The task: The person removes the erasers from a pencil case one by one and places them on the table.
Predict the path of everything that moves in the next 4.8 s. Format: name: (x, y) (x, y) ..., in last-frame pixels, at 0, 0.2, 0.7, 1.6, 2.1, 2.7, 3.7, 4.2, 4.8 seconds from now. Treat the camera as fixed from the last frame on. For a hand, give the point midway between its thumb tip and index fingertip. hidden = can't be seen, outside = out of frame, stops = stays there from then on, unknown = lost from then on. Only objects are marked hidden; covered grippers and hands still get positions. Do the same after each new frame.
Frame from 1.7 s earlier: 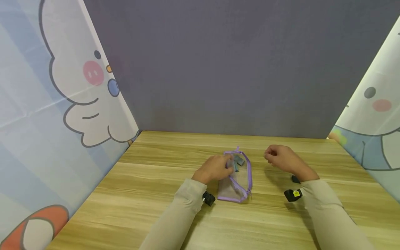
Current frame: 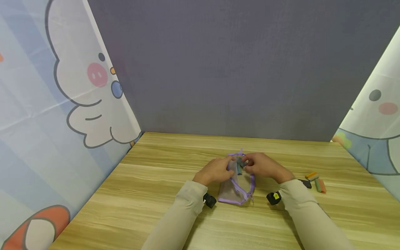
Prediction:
light blue eraser: (239, 169) (239, 169) (239, 169) (239, 169) (239, 169) (239, 168) (243, 168) (246, 167) (251, 166)
right hand: (244, 168) (243, 169) (240, 170) (240, 171) (240, 173) (241, 174) (245, 173) (249, 172) (255, 171)

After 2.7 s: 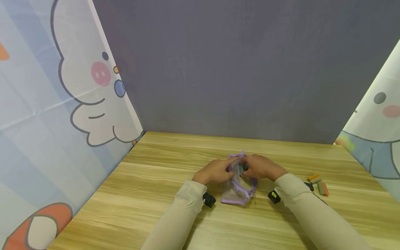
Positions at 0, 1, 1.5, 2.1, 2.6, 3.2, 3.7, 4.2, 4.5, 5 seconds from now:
light blue eraser: (241, 169) (245, 169) (248, 169) (253, 168) (259, 167) (268, 168) (274, 170) (282, 172) (288, 176) (296, 185)
right hand: (243, 175) (247, 174) (251, 173) (257, 172) (263, 172) (272, 174) (279, 176) (287, 177) (292, 180) (300, 188)

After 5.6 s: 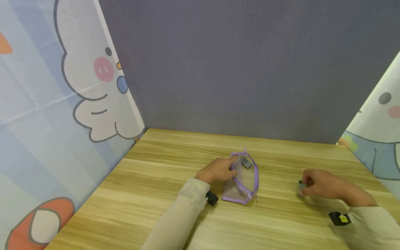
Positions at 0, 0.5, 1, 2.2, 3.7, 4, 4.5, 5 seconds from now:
left hand: (239, 166) (240, 166) (240, 166) (246, 169) (246, 170) (245, 170) stops
right hand: (307, 193) (308, 193) (300, 184) (272, 169) (251, 167) stops

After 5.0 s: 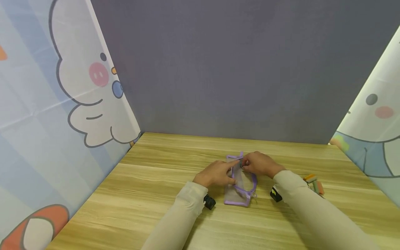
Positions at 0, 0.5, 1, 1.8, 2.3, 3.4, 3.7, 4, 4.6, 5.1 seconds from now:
dark gray-blue eraser: (242, 164) (243, 164) (243, 164) (244, 166) (244, 168) (249, 165) (252, 165) (254, 164) (259, 164) (265, 166)
right hand: (245, 170) (244, 168) (242, 169) (242, 170) (244, 173) (244, 169) (246, 169) (248, 168) (252, 168) (259, 171)

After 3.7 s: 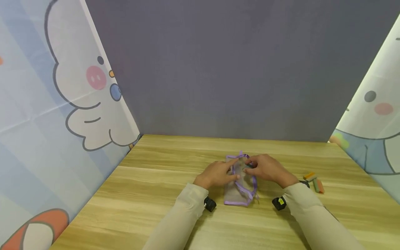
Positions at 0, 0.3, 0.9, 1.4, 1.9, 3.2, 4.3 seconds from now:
dark gray-blue eraser: (251, 165) (253, 163) (258, 163) (264, 165) (270, 169) (297, 177) (308, 195)
right hand: (245, 169) (247, 168) (251, 168) (258, 170) (266, 172) (293, 182) (310, 200)

